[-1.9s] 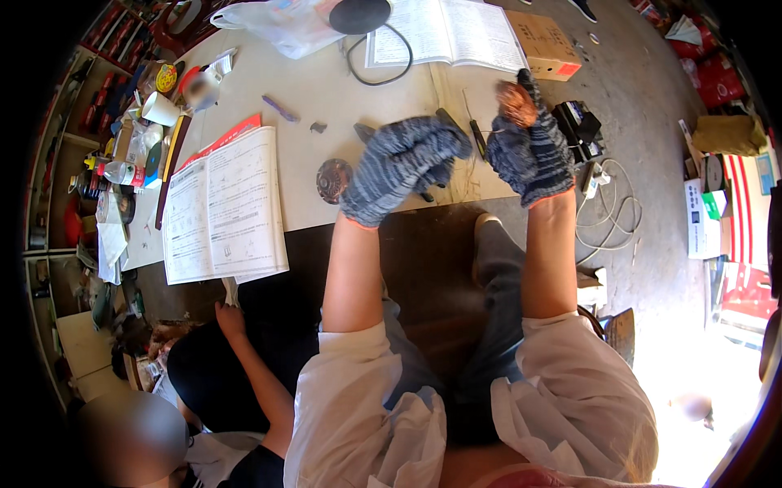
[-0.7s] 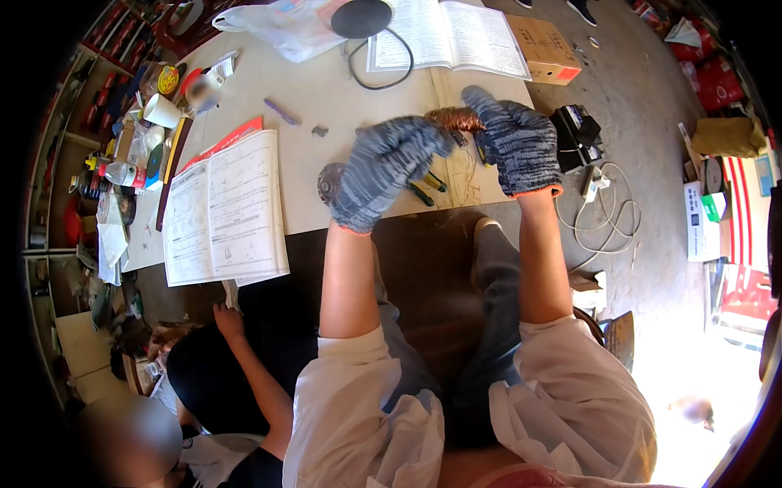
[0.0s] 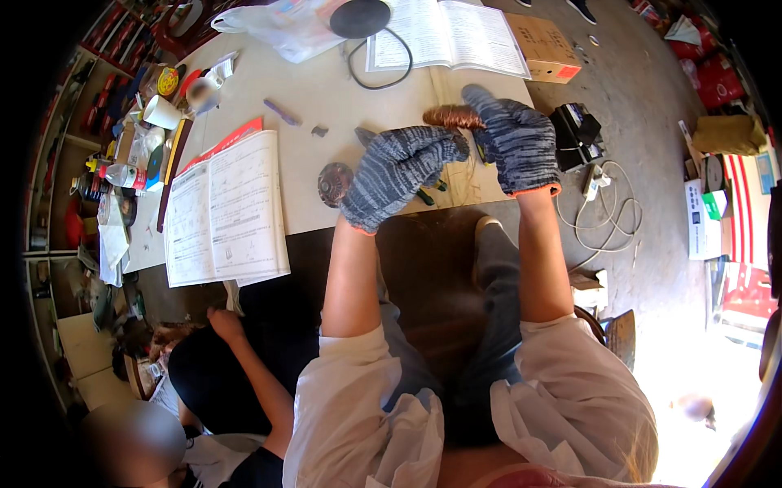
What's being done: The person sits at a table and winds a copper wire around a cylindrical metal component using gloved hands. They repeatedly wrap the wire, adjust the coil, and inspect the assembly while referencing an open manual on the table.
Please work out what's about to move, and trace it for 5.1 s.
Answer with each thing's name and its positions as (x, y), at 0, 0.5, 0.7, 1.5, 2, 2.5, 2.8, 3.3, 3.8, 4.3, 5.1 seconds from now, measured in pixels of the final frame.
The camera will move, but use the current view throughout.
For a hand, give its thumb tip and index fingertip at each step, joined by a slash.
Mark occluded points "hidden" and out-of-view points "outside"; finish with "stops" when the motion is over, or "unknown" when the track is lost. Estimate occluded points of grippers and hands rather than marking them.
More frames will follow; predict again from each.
copper wire bundle: (455, 117) (454, 178) (459, 127) (470, 107) (458, 142) (476, 100) (463, 92) (450, 156) (505, 87) (538, 76) (560, 79)
left hand: (442, 147)/(453, 144) (416, 137)/(425, 139) (437, 156)/(445, 153) (444, 151)/(451, 153) (413, 125)/(423, 127) (430, 137)/(441, 138) (426, 125)/(440, 131) (412, 124)/(420, 121) (453, 148)/(464, 130) (466, 161)/(472, 111) (474, 149)/(473, 118)
right hand: (483, 129)/(468, 95) (482, 156)/(457, 135) (495, 130)/(467, 105) (489, 127)/(485, 96) (468, 138)/(479, 143) (481, 117)/(500, 76) (469, 120)/(479, 86) (472, 146)/(467, 155) (505, 112)/(499, 94) (522, 123)/(533, 129) (574, 103)/(558, 106)

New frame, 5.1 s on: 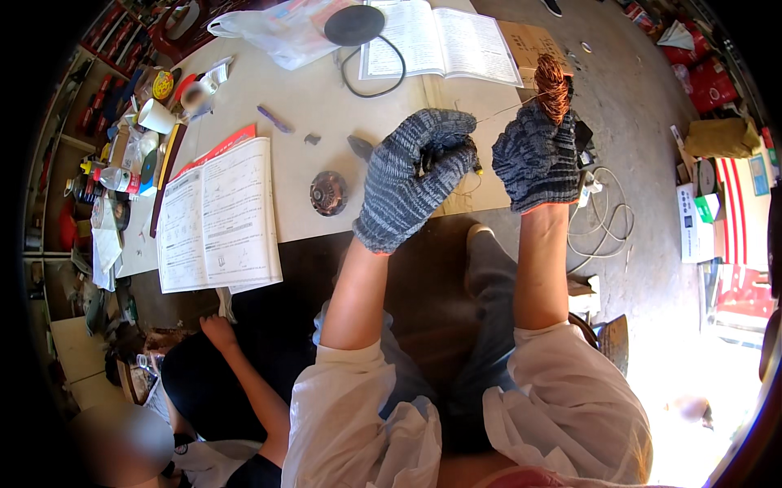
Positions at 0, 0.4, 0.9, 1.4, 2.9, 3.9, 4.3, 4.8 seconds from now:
copper wire bundle: (551, 89) (547, 86) (448, 188) (461, 112) (498, 112) (489, 118) (462, 113) (456, 109)
left hand: (465, 159)/(465, 128) (460, 157)/(470, 131) (426, 144)/(430, 133) (437, 139)/(436, 121) (469, 153)/(457, 113) (433, 135)/(420, 120) (464, 145)/(450, 119) (456, 137)/(443, 119)
right hand: (565, 112)/(548, 116) (562, 107)/(547, 118) (477, 178)/(460, 160) (469, 134)/(486, 87) (470, 123)/(497, 80) (494, 93)/(464, 99) (483, 102)/(454, 89) (468, 112)/(448, 92)

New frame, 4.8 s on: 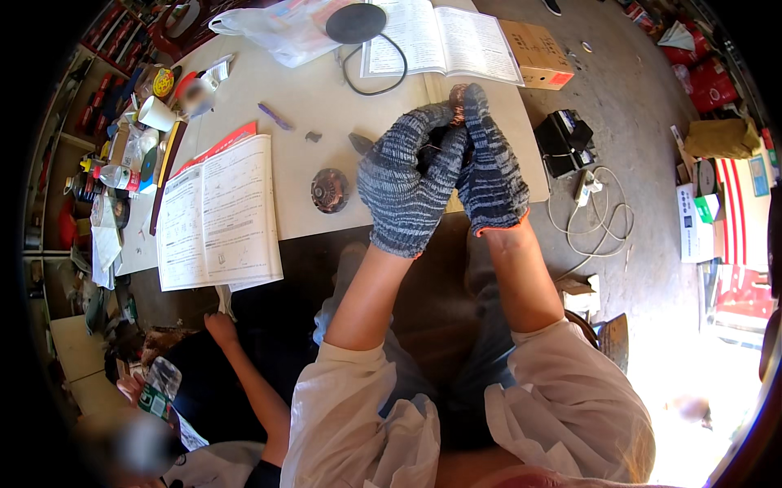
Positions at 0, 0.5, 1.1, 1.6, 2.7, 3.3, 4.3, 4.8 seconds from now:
copper wire bundle: (458, 106) (451, 112) (447, 126) (454, 140) (478, 131) (513, 129) (417, 110) (374, 109)
left hand: (458, 134)/(445, 116) (450, 131)/(436, 116) (438, 129)/(428, 114) (423, 141)/(425, 127) (442, 143)/(437, 119) (492, 162)/(482, 136) (386, 106)/(409, 121) (329, 105)/(364, 96)
right hand: (470, 109)/(449, 90) (445, 139)/(446, 96) (443, 133)/(441, 99) (429, 161)/(444, 105) (460, 156)/(466, 104) (488, 140)/(485, 112) (454, 114)/(436, 118) (425, 143)/(415, 138)

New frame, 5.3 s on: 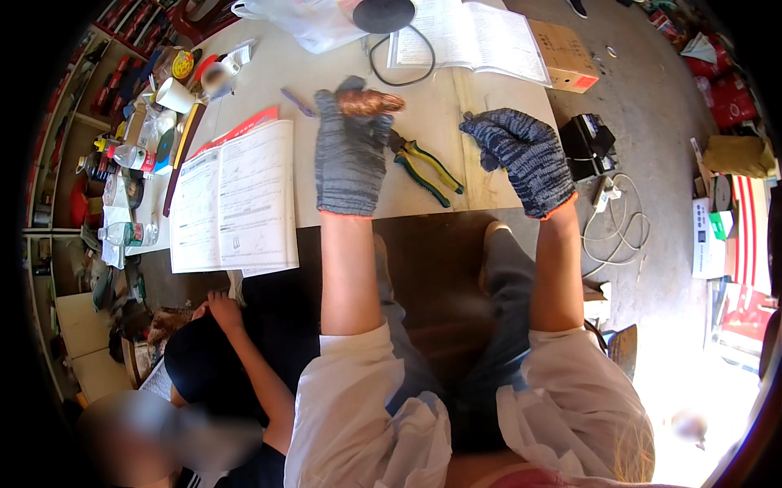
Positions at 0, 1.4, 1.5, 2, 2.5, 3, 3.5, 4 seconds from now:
copper wire bundle: (369, 104) (368, 118) (379, 125) (425, 125) hidden hidden hidden hidden
round motor rotor with copper windings: (350, 180) (350, 180) (350, 180) (364, 173) (353, 126) (385, 130) (412, 110) (409, 118)
left hand: (322, 95)/(357, 83) (362, 113)/(359, 110) (373, 119)/(369, 116) (375, 193)/(356, 144) (385, 146)/(360, 101) (384, 135)/(377, 94) (416, 131)/(391, 79) (441, 163)/(398, 96)
right hand: (485, 134)/(471, 130) (429, 134)/(443, 101) (407, 143)/(412, 108) (431, 138)/(438, 120) (417, 132)/(422, 108) (402, 150)/(408, 101) (432, 138)/(433, 113) (431, 138)/(439, 92)

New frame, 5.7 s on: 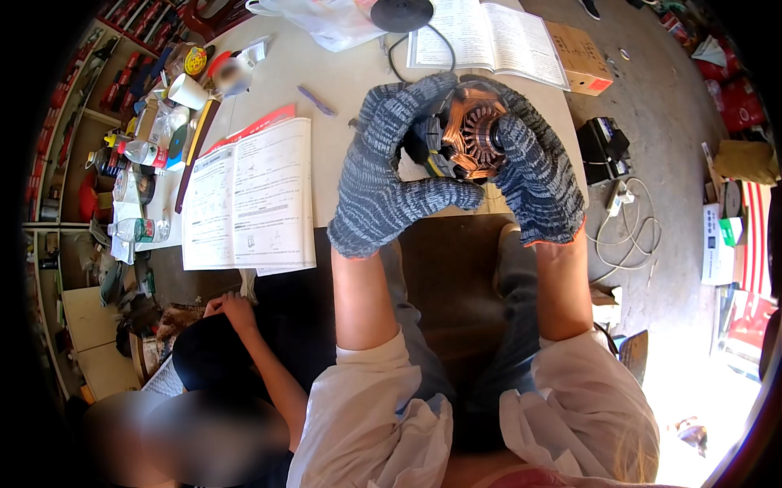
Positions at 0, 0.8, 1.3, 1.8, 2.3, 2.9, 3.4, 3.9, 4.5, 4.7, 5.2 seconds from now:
round motor rotor with copper windings: (467, 132) (479, 131) (487, 135) (503, 150) (543, 187) (549, 206) (529, 194) (509, 166) (314, 109) (314, 109) (327, 110)
left hand: (471, 198)/(440, 87) (509, 161)/(451, 86) (502, 157)/(468, 94) (512, 170)/(484, 77) (523, 209)/(505, 99) (510, 216)/(509, 116) (487, 175)/(491, 139) (473, 128)/(512, 132) (260, 131)/(304, 80) (259, 132)/(301, 82) (270, 128)/(311, 79)
right hand: (501, 123)/(474, 93) (447, 178)/(440, 150) (473, 159)/(447, 126) (480, 152)/(455, 133) (573, 135)/(530, 118) (573, 172)/(553, 132) (533, 183)/(521, 143) (525, 133)/(513, 105) (463, 142)/(467, 135) (462, 146)/(465, 138) (515, 146)/(527, 138)

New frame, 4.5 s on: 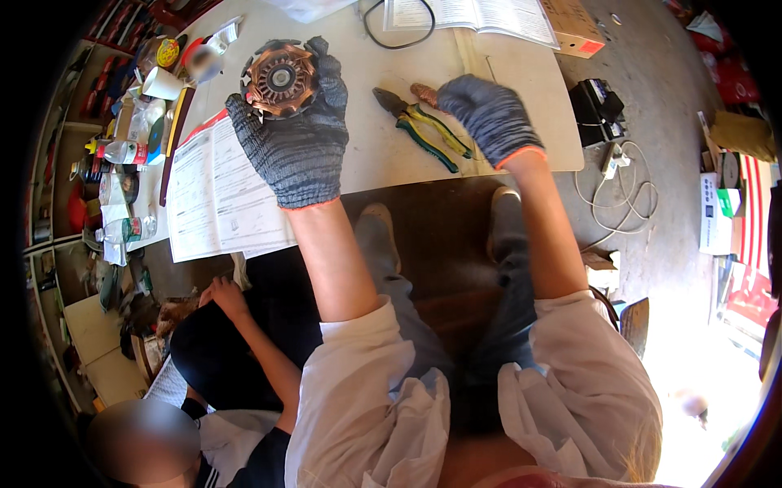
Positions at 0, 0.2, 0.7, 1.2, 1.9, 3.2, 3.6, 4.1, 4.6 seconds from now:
round motor rotor with copper windings: (281, 81) (282, 81) (293, 79) (317, 73) (328, 60) (333, 49) (352, 47) (352, 56) (342, 71)
black and yellow screwdriver: (492, 72) (492, 72) (503, 94) (475, 53) (374, 90) (381, 92) (416, 79) (407, 88) hidden
left hand: (227, 110)/(269, 52) (226, 112)/(266, 55) (236, 106)/(274, 50) (250, 94)/(315, 38) (251, 99)/(317, 38) (284, 75)/(331, 28) (307, 65)/(347, 29) (310, 68)/(345, 40) (305, 76)/(332, 53)
right hand: (446, 102)/(450, 95) (446, 107)/(450, 99) (503, 106)/(516, 97) (500, 71)/(486, 61) (431, 121)/(430, 94) (425, 111)/(424, 88) (445, 119)/(447, 94) (431, 139)/(425, 113) (413, 156)/(408, 125)

